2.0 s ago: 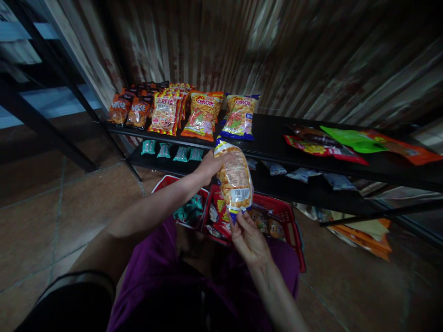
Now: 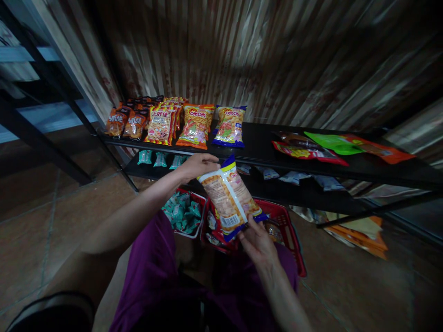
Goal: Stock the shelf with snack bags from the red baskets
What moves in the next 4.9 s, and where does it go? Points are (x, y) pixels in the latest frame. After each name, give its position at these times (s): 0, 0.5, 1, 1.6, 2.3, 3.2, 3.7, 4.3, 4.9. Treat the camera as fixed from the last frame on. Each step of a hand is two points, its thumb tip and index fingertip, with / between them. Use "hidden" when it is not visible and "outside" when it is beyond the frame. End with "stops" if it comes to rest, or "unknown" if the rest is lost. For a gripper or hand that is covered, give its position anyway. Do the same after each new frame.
yellow snack bag with blue edges: (230, 198) (227, 200) (222, 198) (219, 196) (222, 200) (231, 195) (243, 176) (240, 184) (238, 183)
left hand: (221, 168)/(221, 164) (218, 169)/(216, 172) (213, 157)/(207, 167) (214, 160)/(208, 169) (225, 160)/(221, 167) (226, 158)/(222, 152) (224, 194)/(225, 195) (220, 193)/(213, 193) (230, 203)/(226, 209)
right hand: (248, 213)/(249, 206) (247, 215)/(251, 206) (246, 227)/(246, 212) (240, 219)/(237, 210) (246, 220)/(240, 211) (253, 216)/(247, 213) (259, 203)/(252, 203) (265, 180)/(260, 176) (254, 172)/(256, 172)

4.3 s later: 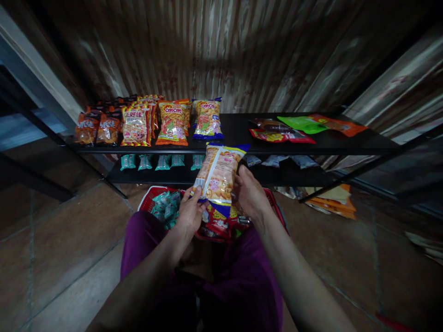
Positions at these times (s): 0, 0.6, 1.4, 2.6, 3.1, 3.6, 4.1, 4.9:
yellow snack bag with blue edges: (219, 174) (219, 174) (217, 176) (216, 179) (211, 180) (216, 183) (225, 180) (215, 125)
left hand: (202, 186)/(197, 187) (211, 195)/(209, 201) (214, 203)/(212, 203) (213, 211)/(207, 191) (209, 209)/(215, 202) (216, 208)/(222, 203) (211, 197)/(206, 180) (210, 139)/(205, 131)
right hand: (241, 167)/(238, 164) (233, 160)/(235, 161) (233, 160)/(229, 161) (223, 168)/(230, 165) (227, 164)/(208, 169) (225, 172)/(212, 172) (234, 165)/(217, 169) (220, 130)/(227, 121)

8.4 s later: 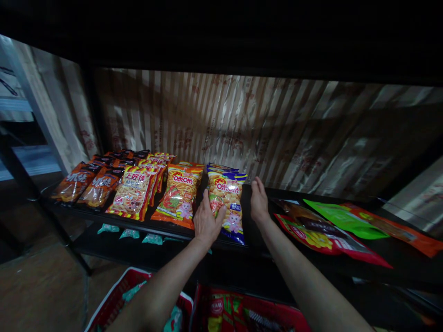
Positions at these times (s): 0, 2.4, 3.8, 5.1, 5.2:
left hand: (223, 207)/(205, 191) (221, 207)/(207, 193) (210, 174)/(213, 177) (209, 175)/(212, 178) (208, 176)/(210, 179)
right hand: (257, 179)/(258, 172) (253, 187)/(246, 186) (235, 187)/(234, 182) (236, 188)/(238, 182) (236, 189)/(241, 183)

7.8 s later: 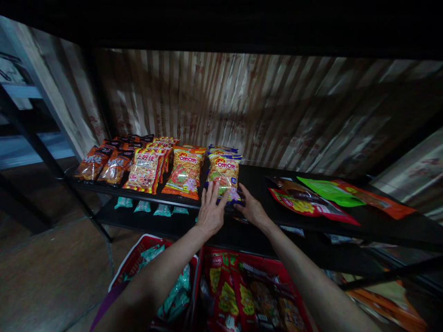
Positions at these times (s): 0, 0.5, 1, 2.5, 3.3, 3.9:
left hand: (218, 208)/(229, 191) (222, 207)/(229, 191) (223, 204)/(229, 190) (216, 245)/(224, 228) (220, 277)/(226, 266) outside/(212, 326)
right hand: (235, 205)/(239, 184) (219, 168)/(220, 154) (218, 165)/(220, 154) (231, 190)/(233, 179) (246, 242)/(248, 225) outside

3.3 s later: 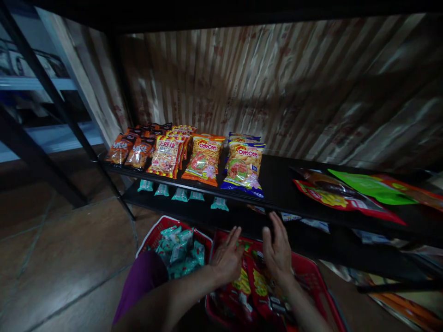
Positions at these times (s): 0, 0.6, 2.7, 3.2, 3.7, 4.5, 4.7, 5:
left hand: (236, 258)/(242, 249) (219, 305)/(227, 298) (230, 285)/(234, 274) (223, 296)/(222, 284) unknown
right hand: (266, 229)/(268, 213) (270, 325)/(265, 310) (254, 287)/(255, 268) unknown

